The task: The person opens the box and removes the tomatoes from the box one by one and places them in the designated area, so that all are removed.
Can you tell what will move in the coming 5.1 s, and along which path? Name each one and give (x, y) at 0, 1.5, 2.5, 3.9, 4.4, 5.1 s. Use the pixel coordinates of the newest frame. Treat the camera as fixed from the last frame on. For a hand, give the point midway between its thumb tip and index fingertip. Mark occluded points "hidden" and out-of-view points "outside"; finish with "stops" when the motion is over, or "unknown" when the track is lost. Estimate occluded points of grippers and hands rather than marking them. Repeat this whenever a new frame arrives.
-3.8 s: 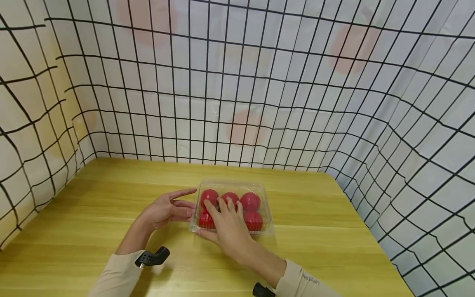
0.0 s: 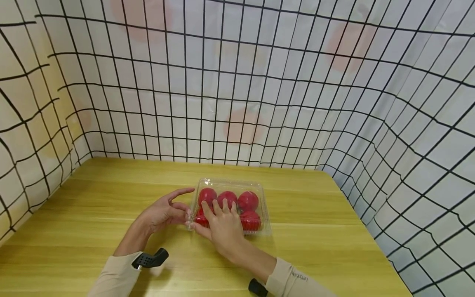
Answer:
clear plastic clamshell box: (229, 207) (229, 206) (229, 206) (229, 199) (229, 196) (230, 192)
right hand: (200, 213) (208, 214) (226, 212) (259, 171) (268, 162) (272, 160)

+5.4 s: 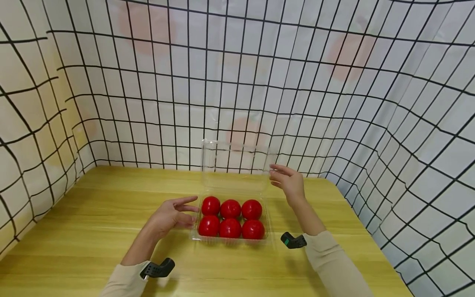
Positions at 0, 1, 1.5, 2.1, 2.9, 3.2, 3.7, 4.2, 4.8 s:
clear plastic clamshell box: (232, 200) (232, 205) (231, 208) stops
right hand: (274, 168) (269, 181) (267, 184) (266, 186) (269, 187) (268, 184) (255, 184) (243, 190) (226, 198)

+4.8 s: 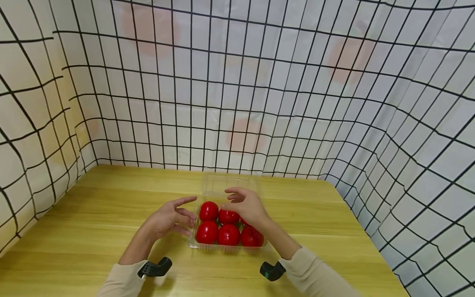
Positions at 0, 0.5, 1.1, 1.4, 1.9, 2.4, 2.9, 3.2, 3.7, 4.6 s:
red tomato: (209, 212) (209, 212) (209, 212) (209, 211) (209, 211) (208, 211) (209, 210) (209, 208) (212, 202) (235, 192)
right hand: (226, 198) (213, 201) (210, 205) (209, 206) (208, 206) (207, 206) (207, 207) (208, 205) (211, 197) (235, 185)

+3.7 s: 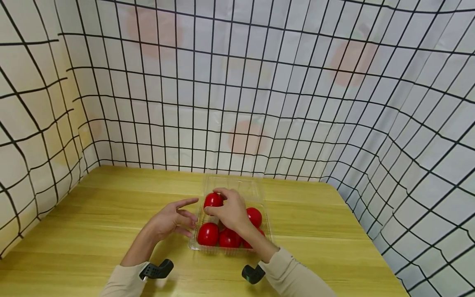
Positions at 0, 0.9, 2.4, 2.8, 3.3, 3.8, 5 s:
red tomato: (214, 204) (236, 193) (291, 196) (297, 198) (295, 198) (295, 199) (294, 202)
right hand: (212, 199) (237, 187) (294, 189) (301, 191) (299, 192) (298, 194) (298, 197)

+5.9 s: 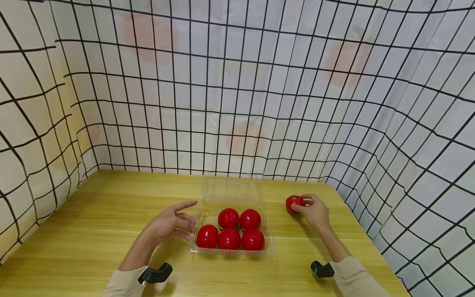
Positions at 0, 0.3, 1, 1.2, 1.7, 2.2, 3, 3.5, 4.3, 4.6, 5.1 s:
right hand: (300, 200) (300, 200) (301, 204) (301, 204) (299, 203) (300, 201) (281, 188) (258, 193) (232, 206) (230, 210) (229, 213)

